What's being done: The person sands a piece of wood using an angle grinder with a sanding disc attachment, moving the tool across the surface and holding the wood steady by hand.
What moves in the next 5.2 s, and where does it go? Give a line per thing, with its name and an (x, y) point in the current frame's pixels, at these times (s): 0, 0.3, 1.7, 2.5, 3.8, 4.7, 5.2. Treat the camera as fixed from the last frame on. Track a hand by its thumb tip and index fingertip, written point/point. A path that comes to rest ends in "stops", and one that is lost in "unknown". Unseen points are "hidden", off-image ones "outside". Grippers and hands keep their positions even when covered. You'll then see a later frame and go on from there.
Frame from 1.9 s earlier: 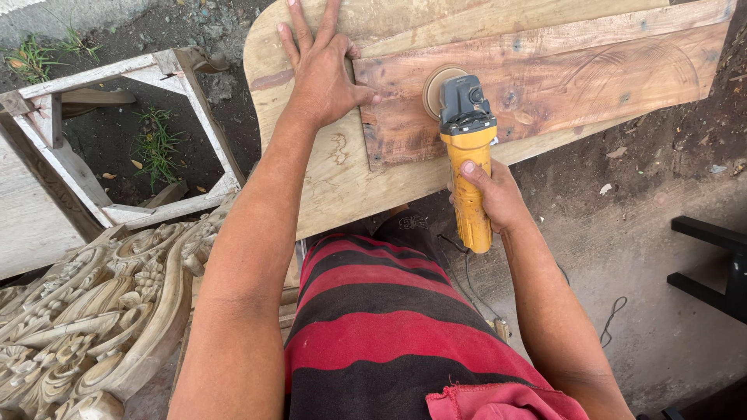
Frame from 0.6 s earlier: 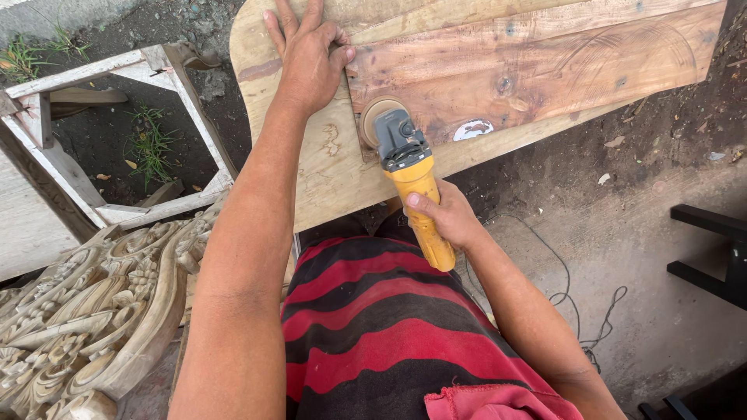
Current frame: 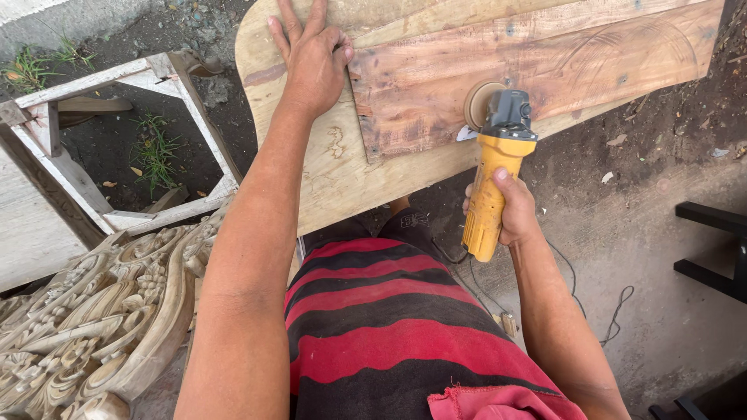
yellow angle grinder: (498, 163) (449, 173) (476, 120) (561, 134) (506, 169) (432, 199) (493, 171)
reddish wooden plank: (537, 68) (532, 69) (569, 70) (558, 65) (551, 85) (552, 98) (551, 93)
left hand: (349, 49)/(345, 55) (343, 48)/(344, 55) (401, 118)/(380, 60) (453, 137)/(432, 67) (410, 135)/(403, 49) (361, 99)/(385, 71) (377, 122)/(389, 67)
right hand: (498, 171)/(477, 176) (447, 185)/(435, 188) (473, 127)/(460, 135) (563, 142)/(541, 146) (506, 180)/(491, 175) (435, 216)/(423, 203) (491, 183)/(478, 185)

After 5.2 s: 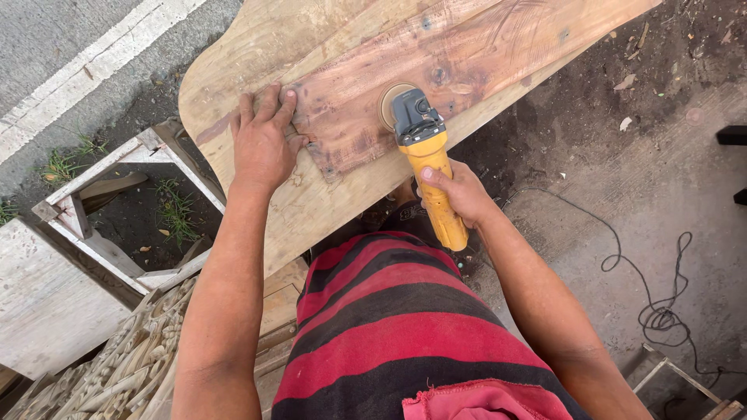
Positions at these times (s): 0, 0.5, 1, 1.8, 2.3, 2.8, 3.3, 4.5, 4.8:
yellow angle grinder: (427, 159) (488, 131) (390, 181) (572, 69) (534, 96) (524, 96) (546, 89) (598, 56) (583, 76)
reddish wooden plank: (461, 64) (463, 62) (448, 51) (493, 44) (492, 52) (485, 49) (483, 56) stops
left hand: (303, 145)/(292, 94) (305, 143)/(293, 93) (256, 128)/(268, 91) (417, 104)/(377, 55) (414, 115)/(372, 64) (410, 116)/(372, 68) (410, 118)/(370, 70) (414, 128)/(365, 71) (413, 129)/(363, 72)
right hand: (424, 171)/(420, 175) (487, 135)/(475, 145) (392, 193)/(388, 191) (571, 73)/(553, 91) (543, 107)/(529, 114) (534, 104)/(521, 115) (552, 95)/(536, 109) (600, 69)/(581, 82) (590, 80)/(573, 91)

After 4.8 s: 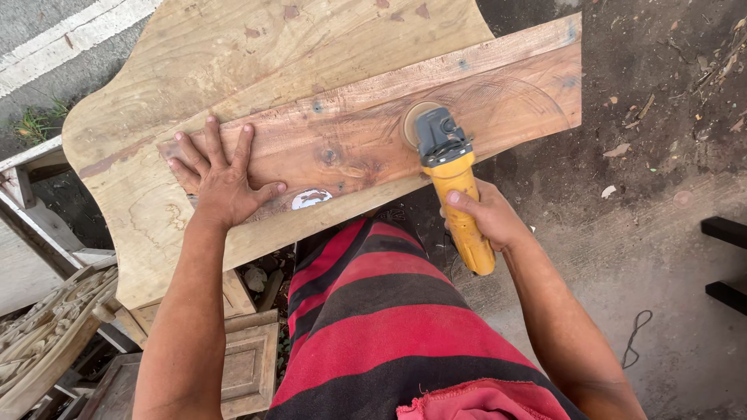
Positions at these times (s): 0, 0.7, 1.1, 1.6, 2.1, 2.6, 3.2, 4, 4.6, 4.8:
yellow angle grinder: (453, 181) (531, 163) (400, 174) (466, 151) (496, 142) (545, 126) (406, 151) (557, 107) (499, 103) (539, 97)
reddish wooden plank: (373, 135) (373, 139) (372, 137) (369, 136) (366, 136) (369, 134) (368, 126) (375, 127) (369, 116) (368, 121)
left hand: (289, 194)/(249, 129) (289, 193)/(251, 130) (288, 194)/(249, 129) (289, 194)/(250, 130) (288, 192)/(249, 129) (288, 190)/(249, 127) (289, 185)/(248, 122) (289, 186)/(247, 123) (284, 181)/(237, 118) (282, 183)/(235, 120)
right hand: (451, 189)/(448, 190) (521, 175)/(508, 176) (398, 194)/(401, 178) (457, 164)/(455, 166) (489, 155)/(483, 159) (541, 132)/(527, 138) (407, 165)/(406, 155) (550, 114)/(538, 122) (500, 112)/(491, 113) (533, 103)/(520, 110)

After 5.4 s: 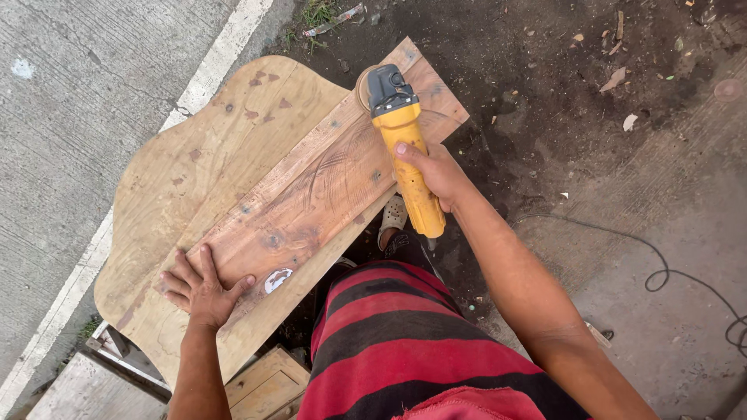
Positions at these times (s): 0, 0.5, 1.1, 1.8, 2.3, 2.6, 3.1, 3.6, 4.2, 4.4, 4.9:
yellow angle grinder: (402, 140) (413, 136) (414, 145) (398, 157) (455, 128) (401, 159) (444, 145) (332, 220) (343, 215) (290, 249) (332, 205)
reddish wooden plank: (309, 198) (308, 203) (313, 204) (313, 205) (315, 209) (313, 207) (315, 208) (304, 208) (290, 213) (283, 215) (272, 215)
left hand: (255, 282)/(206, 247) (256, 284)/(206, 249) (258, 285)/(210, 249) (258, 286)/(210, 250) (259, 287)/(213, 250) (257, 287)/(211, 250) (259, 285)/(213, 248) (252, 285)/(206, 247) (243, 287)/(198, 247) (241, 301)/(193, 245) (234, 315)/(192, 245)
right hand: (400, 148)/(398, 154) (412, 142)/(407, 157) (406, 157)/(409, 163) (395, 166)/(399, 169) (446, 133)/(445, 142) (402, 164)/(403, 173) (438, 149)/(435, 159) (330, 235)/(339, 224) (338, 221)/(345, 224) (285, 262)/(297, 255) (321, 217)/(332, 221)

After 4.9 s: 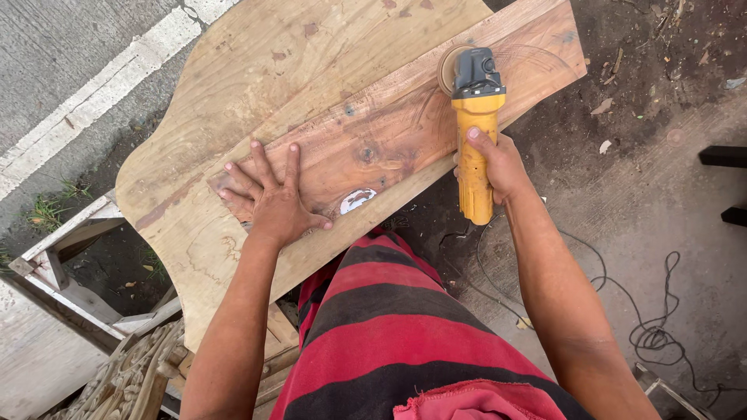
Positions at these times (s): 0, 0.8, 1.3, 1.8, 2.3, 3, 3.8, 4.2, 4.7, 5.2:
yellow angle grinder: (476, 124) (495, 113) (573, 71) (507, 114) (602, 68) (588, 87) (474, 149) (487, 168) (493, 194) (431, 166)
reddish wooden plank: (397, 126) (401, 128) (400, 130) (390, 133) (395, 140) (394, 137) (399, 122) (441, 87) (413, 117) (390, 131)
left hand: (334, 231)/(293, 147) (336, 229)/(293, 150) (336, 228)/(290, 153) (336, 234)/(285, 162) (339, 235)/(288, 162) (339, 231)/(288, 158) (333, 226)/(292, 143) (356, 208)/(357, 126) (348, 225)/(352, 150) (352, 194)/(294, 143)
right hand: (469, 133)/(462, 144) (490, 119)/(480, 132) (568, 77)/(552, 91) (510, 125)/(497, 128) (598, 73)/(577, 89) (584, 90)/(565, 104) (468, 163)/(461, 167) (480, 183)/(474, 178) (490, 217)/(478, 205) (431, 187)/(429, 181)

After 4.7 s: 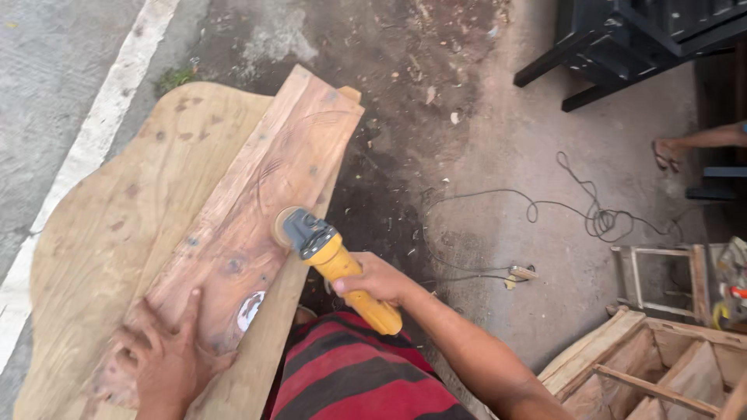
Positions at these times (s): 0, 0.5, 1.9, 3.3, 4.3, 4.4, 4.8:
yellow angle grinder: (334, 264) (267, 271) (346, 153) (267, 261) (233, 283) (249, 265) (284, 214)
reddish wooden plank: (243, 231) (224, 257) (221, 277) (205, 279) (181, 300) (182, 299) (189, 292)
left hand: (234, 359)/(195, 295) (217, 332)/(132, 324) (208, 347)/(110, 364) (180, 347)/(116, 317) (157, 355)/(102, 327) stops
right hand: (337, 288)/(331, 277) (271, 293)/(279, 281) (340, 167)/(344, 174) (275, 279)/(279, 275) (227, 301)/(238, 290) (241, 282)/(254, 275) (279, 228)/(291, 229)

